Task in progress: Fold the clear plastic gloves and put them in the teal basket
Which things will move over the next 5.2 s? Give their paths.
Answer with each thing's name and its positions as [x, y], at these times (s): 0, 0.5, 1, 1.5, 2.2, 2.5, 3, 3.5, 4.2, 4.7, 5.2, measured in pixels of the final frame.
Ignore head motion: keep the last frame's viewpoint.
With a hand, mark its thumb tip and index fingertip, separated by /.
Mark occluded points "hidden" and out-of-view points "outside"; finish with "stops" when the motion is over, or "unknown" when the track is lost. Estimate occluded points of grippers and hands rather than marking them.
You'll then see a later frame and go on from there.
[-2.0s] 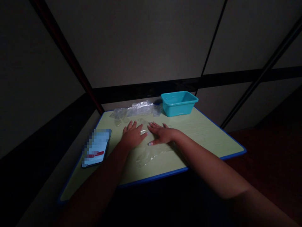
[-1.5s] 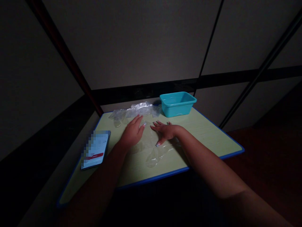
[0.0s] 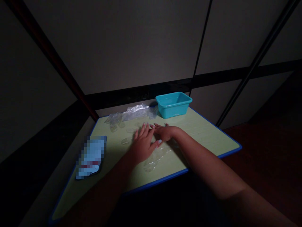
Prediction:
clear plastic glove: [149, 146] [149, 146] [149, 146] [150, 147] [152, 144] [152, 143] [151, 142] [152, 140] stops
left hand: [158, 141]/[154, 127] [148, 137]/[139, 129] [150, 139]/[145, 128] [148, 138]/[143, 129] [150, 137]/[149, 128] [147, 135]/[140, 125] [150, 169]/[153, 135] [158, 155]/[161, 143] [157, 147]/[162, 148] [160, 143]/[161, 146] [153, 135]/[152, 145]

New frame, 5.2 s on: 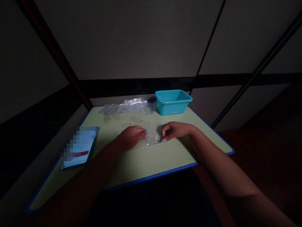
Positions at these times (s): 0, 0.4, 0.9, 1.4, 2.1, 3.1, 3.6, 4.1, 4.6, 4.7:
left hand: [148, 131]/[146, 140] [148, 131]/[147, 138] [146, 130]/[141, 137] [152, 145]/[154, 130] [147, 140]/[147, 128] [146, 137]/[142, 124] [142, 130]/[137, 120] [135, 124]/[136, 121] [137, 122]/[138, 121] [137, 121]/[138, 120]
right hand: [164, 142]/[165, 140] [163, 140]/[165, 139] [164, 141]/[165, 140] [164, 141]/[165, 139] [163, 141]/[167, 133] [159, 144]/[153, 122] [158, 143]/[153, 122] unknown

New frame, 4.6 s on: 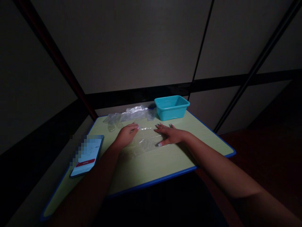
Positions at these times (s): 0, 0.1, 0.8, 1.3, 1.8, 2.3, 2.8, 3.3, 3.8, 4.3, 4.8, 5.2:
left hand: [139, 129]/[140, 127] [138, 128]/[140, 127] [138, 125]/[138, 125] [134, 122]/[138, 123] [148, 141]/[146, 129] [149, 139]/[146, 127] [150, 141]/[146, 130] [150, 144]/[146, 130] [148, 140]/[145, 127] [130, 128]/[120, 122] [146, 141]/[142, 124] [149, 143]/[145, 128]

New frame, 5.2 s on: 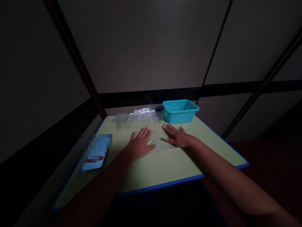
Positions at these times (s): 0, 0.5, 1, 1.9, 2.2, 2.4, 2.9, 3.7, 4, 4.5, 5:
clear plastic glove: [157, 143] [156, 143] [154, 143] [154, 143] [154, 142] [155, 141] [155, 140] [153, 139] [154, 138] [157, 136] [158, 138]

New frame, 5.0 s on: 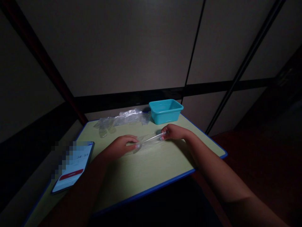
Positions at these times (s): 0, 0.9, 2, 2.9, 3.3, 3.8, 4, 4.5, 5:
left hand: [138, 146]/[139, 144] [134, 142]/[132, 145] [139, 142]/[137, 143] [135, 141]/[132, 145] stops
right hand: [162, 140]/[164, 140] [160, 132]/[164, 135] [162, 134]/[162, 135] [164, 134]/[162, 131] [166, 134]/[162, 129] [166, 134]/[163, 130] [166, 134]/[163, 129] [163, 131]/[163, 128] [164, 131]/[163, 129]

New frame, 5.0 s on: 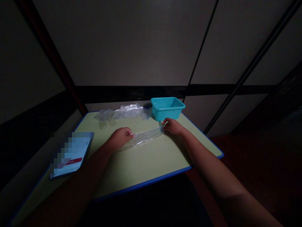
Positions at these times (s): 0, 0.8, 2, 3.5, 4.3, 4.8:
left hand: [135, 136]/[131, 138] [134, 134]/[131, 137] [135, 134]/[131, 137] [149, 150]/[152, 139] stops
right hand: [164, 128]/[162, 126] [165, 129]/[163, 126] [163, 130]/[161, 128] [156, 127]/[153, 124] [152, 144]/[152, 131] [164, 138]/[166, 127]

